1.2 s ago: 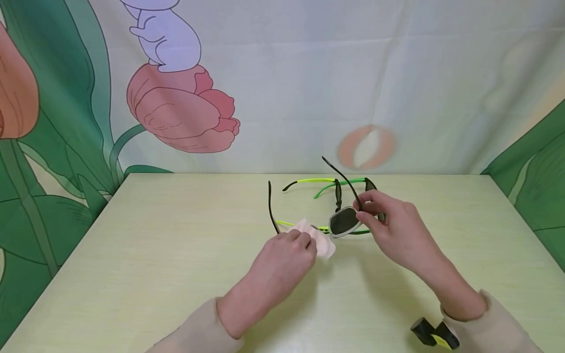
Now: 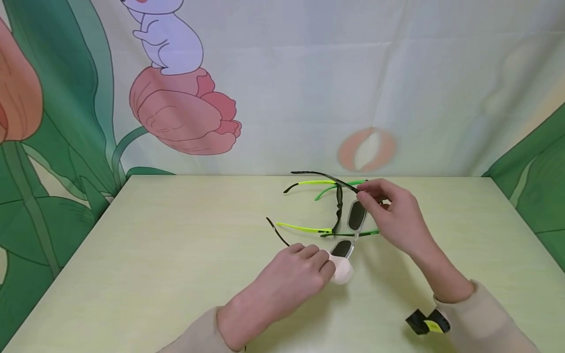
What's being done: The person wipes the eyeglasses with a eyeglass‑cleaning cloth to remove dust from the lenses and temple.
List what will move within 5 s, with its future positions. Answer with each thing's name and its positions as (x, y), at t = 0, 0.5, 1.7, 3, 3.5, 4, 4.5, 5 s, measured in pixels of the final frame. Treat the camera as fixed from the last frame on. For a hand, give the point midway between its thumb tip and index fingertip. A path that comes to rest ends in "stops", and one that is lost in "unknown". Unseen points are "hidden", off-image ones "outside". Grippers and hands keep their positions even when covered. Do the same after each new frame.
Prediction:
silver-framed sunglasses with black temples: (352, 233) (352, 224) (357, 222) (372, 220) (372, 222) (366, 222) (356, 222) (362, 224)
pale pink cleaning cloth: (341, 270) (345, 260) (338, 255) (317, 251) (319, 257) (331, 265) (349, 261) (343, 270)
left hand: (306, 257) (314, 249) (309, 247) (298, 244) (299, 246) (310, 251) (322, 253) (317, 256)
right hand: (342, 191) (334, 201) (337, 203) (353, 202) (352, 204) (347, 205) stops

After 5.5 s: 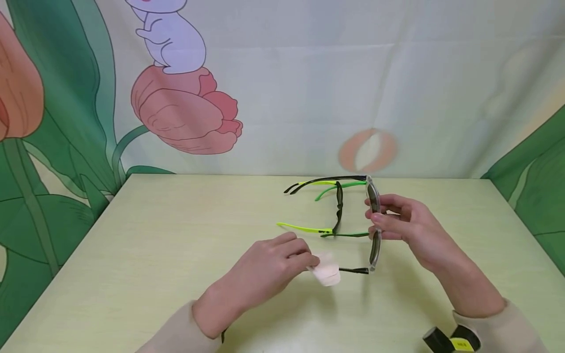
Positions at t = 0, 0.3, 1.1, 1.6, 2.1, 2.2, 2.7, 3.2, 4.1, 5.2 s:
silver-framed sunglasses with black temples: (376, 227) (378, 227) (364, 229) (358, 229) (360, 242) (361, 243) (358, 247) (357, 247) (362, 246) (346, 256)
pale pink cleaning cloth: (326, 271) (319, 269) (331, 275) (338, 275) (301, 222) (296, 214) (289, 211) (296, 213) (290, 223) (301, 220)
left hand: (302, 254) (297, 253) (308, 257) (314, 260) (290, 222) (284, 215) (281, 212) (285, 216) (279, 214) (287, 212)
right hand: (354, 206) (356, 207) (346, 209) (340, 211) (340, 219) (340, 221) (337, 227) (336, 225) (339, 222) (324, 233)

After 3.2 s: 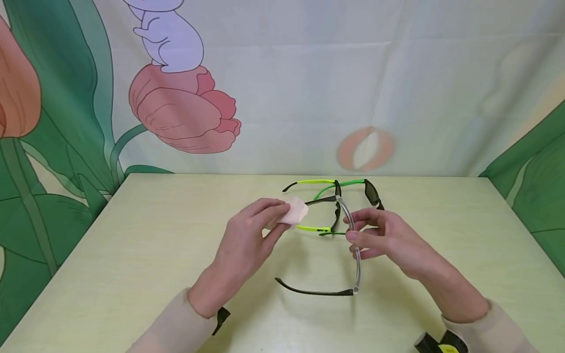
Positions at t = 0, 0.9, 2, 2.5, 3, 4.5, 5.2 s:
silver-framed sunglasses with black temples: (355, 245) (360, 244) (344, 254) (334, 261) (338, 257) (355, 248) (343, 257)
pale pink cleaning cloth: (294, 212) (288, 221) (299, 218) (318, 222) (314, 218) (292, 212) (306, 215)
left hand: (283, 214) (277, 213) (285, 210) (302, 212) (298, 210) (281, 205) (294, 210)
right hand: (334, 223) (337, 221) (323, 232) (314, 237) (318, 234) (333, 227) (322, 235)

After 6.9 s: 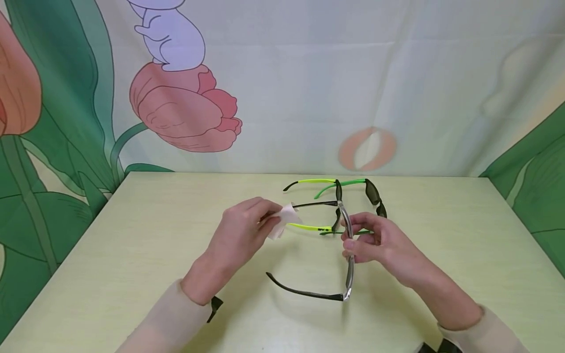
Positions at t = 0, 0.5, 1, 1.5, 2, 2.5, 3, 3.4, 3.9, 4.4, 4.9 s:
silver-framed sunglasses with black temples: (350, 251) (349, 251) (343, 254) (337, 258) (331, 264) (340, 260) (349, 252) (355, 247) (349, 250) (340, 257) (331, 262)
pale pink cleaning cloth: (284, 219) (283, 217) (290, 215) (303, 219) (313, 224) (305, 220) (294, 220) (289, 219) (291, 218) (300, 220) (312, 222)
left hand: (275, 214) (275, 210) (279, 209) (290, 213) (299, 217) (292, 215) (283, 213) (279, 214) (280, 213) (288, 214) (298, 217)
right hand: (330, 228) (328, 231) (323, 233) (317, 236) (313, 240) (319, 236) (329, 230) (334, 225) (329, 230) (319, 236) (314, 240)

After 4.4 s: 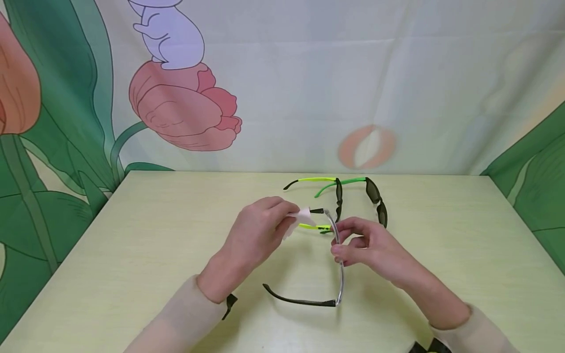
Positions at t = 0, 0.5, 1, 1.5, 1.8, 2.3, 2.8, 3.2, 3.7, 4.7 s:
silver-framed sunglasses with black temples: (340, 256) (331, 261) (336, 255) (338, 247) (342, 237) (344, 212) (315, 204) (293, 205) (286, 203) (276, 204)
pale pink cleaning cloth: (300, 219) (312, 221) (295, 220) (275, 219) (261, 219) (249, 236) (252, 267) (254, 280) (255, 284) (256, 292)
left hand: (288, 212) (298, 215) (282, 214) (264, 213) (252, 214) (241, 232) (244, 254) (247, 264) (248, 267) (249, 275)
right hand: (319, 234) (314, 238) (317, 233) (322, 225) (327, 217) (329, 199) (303, 194) (285, 196) (280, 194) (272, 193)

